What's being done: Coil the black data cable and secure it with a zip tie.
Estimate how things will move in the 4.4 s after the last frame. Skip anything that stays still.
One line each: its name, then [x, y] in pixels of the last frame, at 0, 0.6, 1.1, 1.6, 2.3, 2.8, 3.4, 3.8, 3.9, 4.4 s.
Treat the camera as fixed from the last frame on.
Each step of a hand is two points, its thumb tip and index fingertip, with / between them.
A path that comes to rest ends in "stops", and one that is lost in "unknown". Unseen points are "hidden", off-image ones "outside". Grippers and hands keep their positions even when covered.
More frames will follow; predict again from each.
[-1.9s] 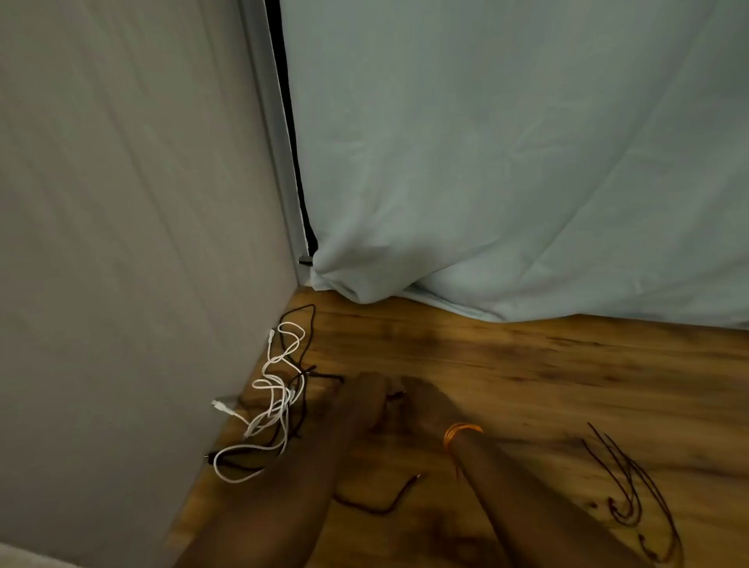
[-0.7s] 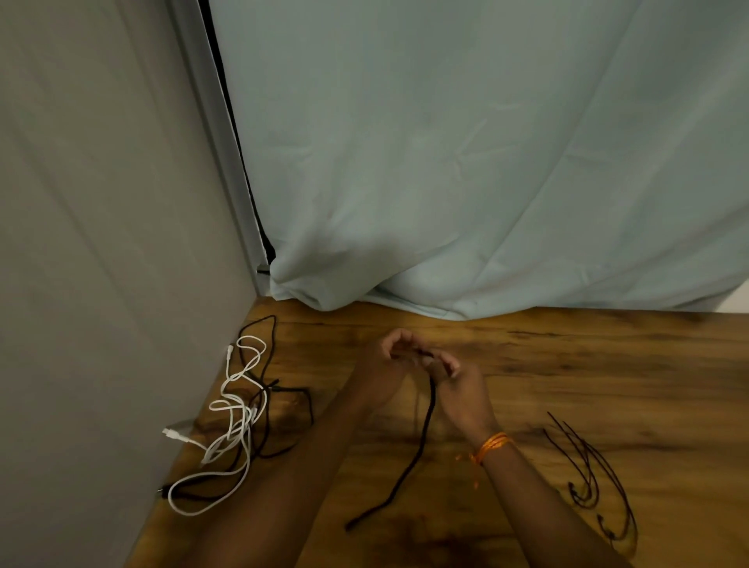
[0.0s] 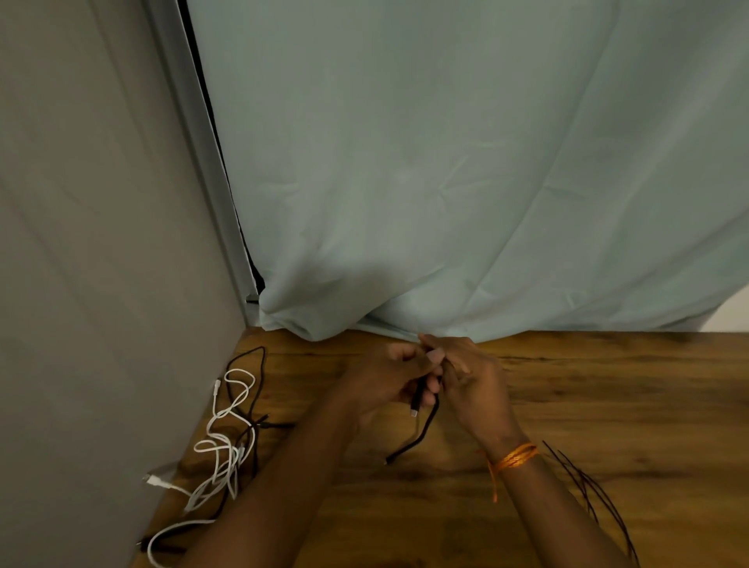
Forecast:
black data cable: [428, 396] [416, 389] [402, 369] [432, 364] [430, 326] [425, 337] [422, 351] [409, 347] [408, 347] [407, 335]
left hand: [442, 352]/[445, 372] [427, 330]/[437, 319] [399, 317]/[407, 305] [416, 334]/[432, 322] [427, 335]/[447, 334] [428, 332]/[447, 329] [427, 325]/[444, 322] [408, 317]/[422, 315] stops
right hand: [442, 357]/[424, 338] [412, 377]/[397, 381] [412, 385]/[406, 370] [435, 366]/[416, 343] [430, 299]/[448, 276] [435, 328]/[418, 312] [425, 368]/[408, 351] [410, 382]/[413, 369] [413, 384]/[405, 376] [410, 381]/[395, 360]

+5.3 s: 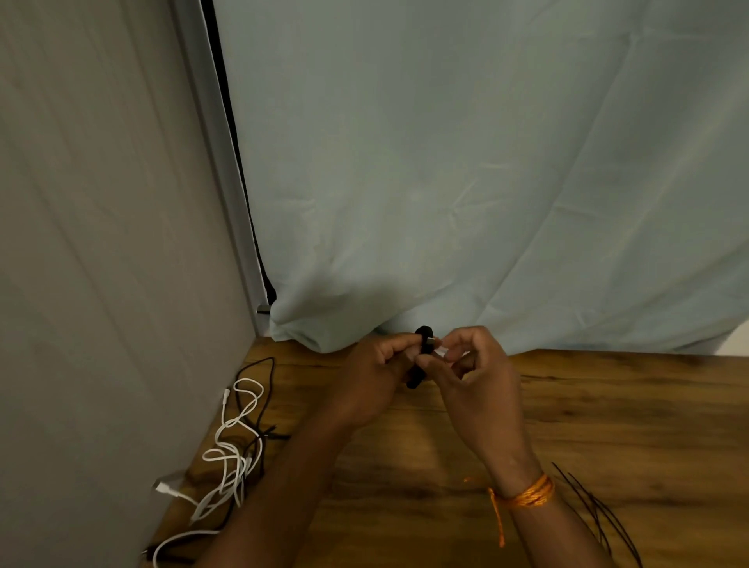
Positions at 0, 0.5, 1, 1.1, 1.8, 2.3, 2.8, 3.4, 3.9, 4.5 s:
black data cable: [421, 354] [426, 355] [431, 332] [431, 330] [428, 333] [425, 336] [431, 341] [490, 410] [510, 463] [501, 467]
left hand: [416, 346]/[438, 339] [418, 351]/[440, 345] [426, 338]/[436, 327] [431, 342]/[439, 323] [424, 339]/[424, 328] [425, 340]/[424, 325] [434, 347]/[436, 333] [489, 412]/[491, 401] [511, 465]/[513, 454] [501, 467]/[504, 457]
right hand: [421, 355]/[439, 340] [424, 363]/[424, 329] [440, 347]/[445, 320] [444, 346]/[450, 319] [441, 344]/[442, 320] [446, 348]/[441, 324] [448, 348]/[448, 329] [508, 408]/[505, 395] [595, 527]/[586, 517] [556, 556]/[564, 546]

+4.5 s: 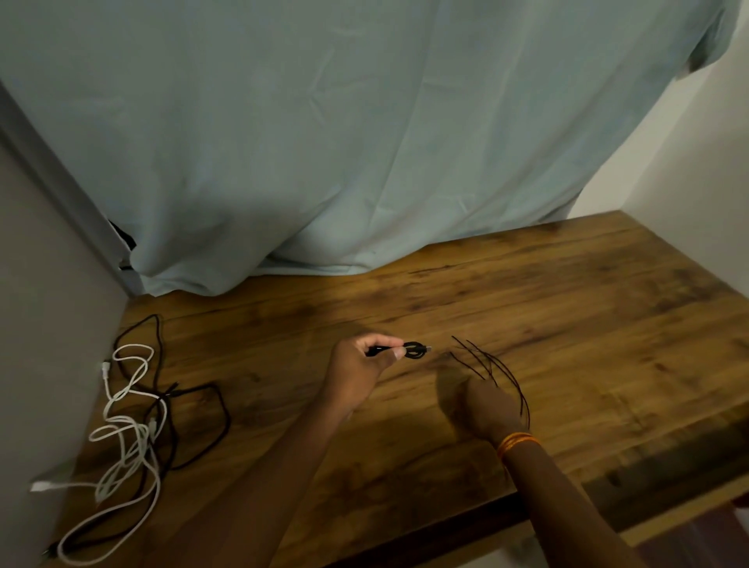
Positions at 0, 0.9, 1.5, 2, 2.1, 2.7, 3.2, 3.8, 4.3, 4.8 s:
black data cable: [401, 350] [364, 328] [342, 300] [334, 288] [328, 281] [321, 281] [297, 267] [299, 260] stops
black zip tie: hidden [374, 363] [340, 349] [356, 353] [355, 343] [354, 335] [303, 283] [319, 286] [306, 298] [303, 299]
left hand: [402, 350]/[403, 341] [362, 332]/[364, 309] [336, 300]/[344, 273] [325, 283]/[338, 264] [321, 279]/[333, 260] [315, 276]/[326, 264] [288, 264]/[296, 252] [293, 254]/[302, 244] [291, 247]/[300, 239] [289, 249]/[297, 237]
right hand: [459, 405]/[465, 396] [374, 318]/[369, 314] [343, 291]/[358, 284] [340, 289]/[351, 281] [338, 289]/[342, 279] [332, 297]/[346, 285] [308, 305]/[297, 287] [317, 248]/[325, 203] [314, 266]/[296, 256] [312, 265]/[296, 245]

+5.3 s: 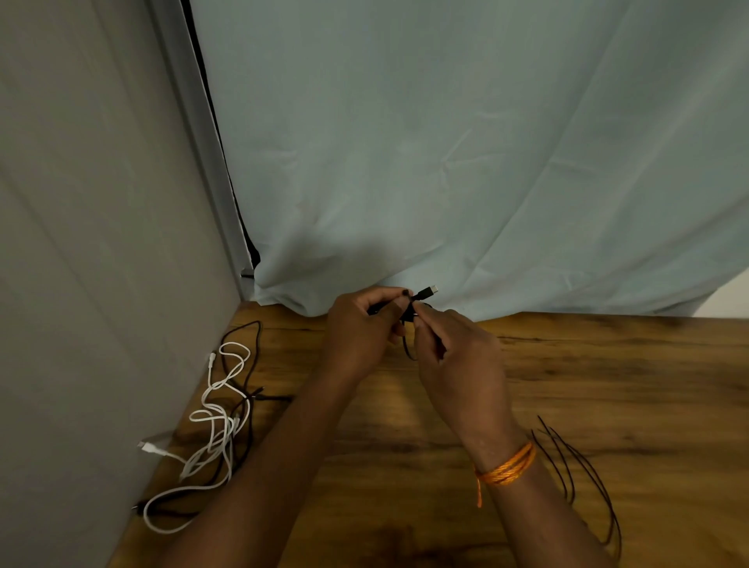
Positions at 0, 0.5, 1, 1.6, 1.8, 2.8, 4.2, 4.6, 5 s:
black data cable: [407, 308] [408, 308] [408, 308] [407, 312] [407, 310] [400, 314] [416, 325] [426, 327] [418, 337]
black zip tie: [406, 348] [407, 348] [407, 346] [407, 349] [408, 350] [413, 352] [411, 281] [425, 277] [414, 279]
left hand: [401, 298]/[413, 290] [401, 297]/[413, 290] [400, 298]/[411, 291] [401, 300]/[413, 294] [402, 300]/[415, 295] [412, 305]/[423, 301] [405, 312]/[413, 304] [417, 312]/[428, 322] [416, 318]/[422, 331]
right hand: [426, 320]/[413, 306] [426, 320]/[413, 302] [426, 317]/[415, 296] [427, 312]/[415, 296] [428, 316]/[417, 297] [424, 309]/[413, 300] [412, 295]/[407, 305] [421, 287]/[418, 293] [414, 294]/[407, 303]

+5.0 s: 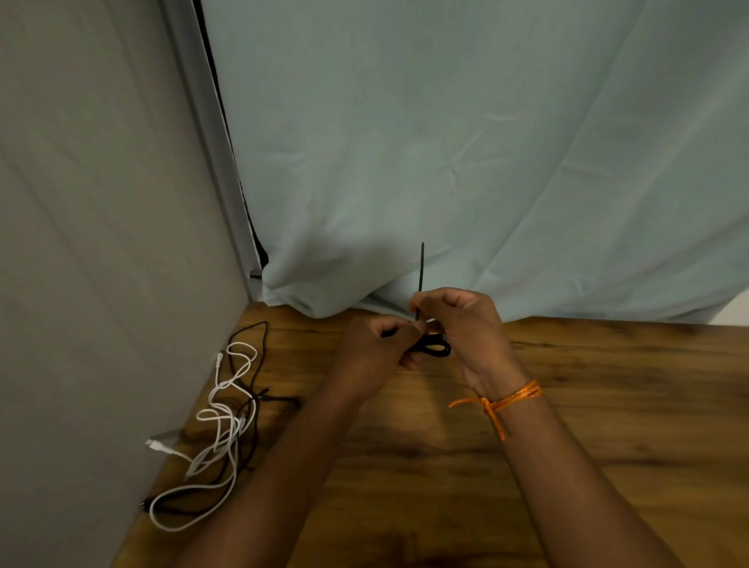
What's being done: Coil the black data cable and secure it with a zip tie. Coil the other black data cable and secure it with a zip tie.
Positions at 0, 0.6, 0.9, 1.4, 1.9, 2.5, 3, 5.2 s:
black data cable: [424, 342] [420, 354] [404, 343] [410, 345] [412, 350] [455, 352] [472, 372] [465, 389]
black data cable: [294, 401] [294, 401] [294, 401] [294, 401] [294, 401] [294, 401] [294, 401] [376, 416]
black zip tie: [420, 283] [419, 306] [398, 380] [414, 370] [438, 346] [456, 329] [471, 340] [460, 353]
left hand: [421, 322]/[428, 336] [419, 336]/[417, 332] [398, 320]/[402, 327] [419, 345]/[418, 334] [416, 345]/[424, 338] [445, 360]/[449, 350] [458, 377]/[457, 369] [361, 427]/[361, 431]
right hand: [419, 299]/[413, 307] [420, 308]/[414, 318] [432, 332]/[405, 320] [409, 353]/[405, 333] [443, 335]/[433, 330] [474, 359]/[470, 349] [485, 382]/[482, 375] [387, 411]/[379, 411]

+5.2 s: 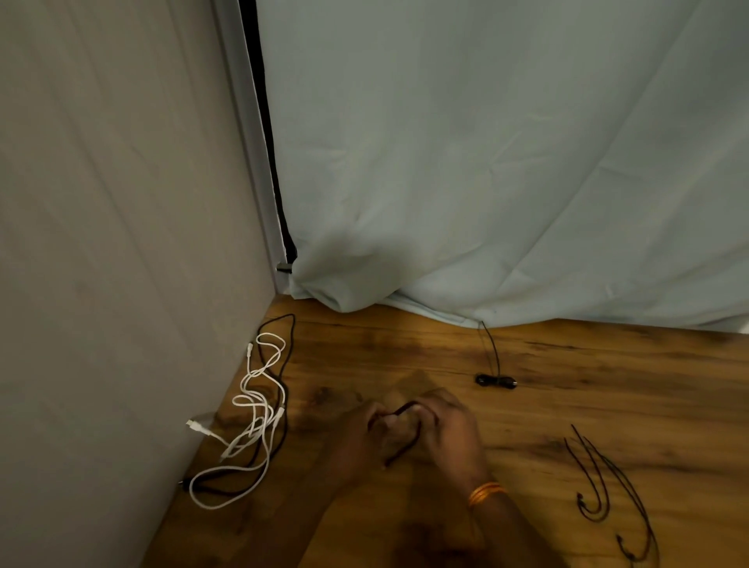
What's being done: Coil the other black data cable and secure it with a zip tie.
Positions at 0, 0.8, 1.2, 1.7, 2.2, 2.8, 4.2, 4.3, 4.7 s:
black data cable: [412, 408] [431, 384] [440, 382] [405, 394] [435, 380] [444, 337] [417, 315] [419, 315] [409, 304]
left hand: [392, 418]/[391, 423] [416, 385]/[421, 408] [427, 388]/[440, 394] [404, 340]/[416, 330] [422, 346]/[439, 339] [435, 347]/[451, 353] [418, 299]/[436, 301] [419, 299]/[435, 297] [406, 287]/[418, 279]
right hand: [418, 404]/[409, 404] [431, 392]/[432, 362] [438, 373]/[422, 367] [402, 411]/[396, 397] [437, 379]/[419, 362] [448, 316]/[444, 314] [427, 317]/[413, 320] [425, 327]/[413, 325] [413, 344]/[413, 325]

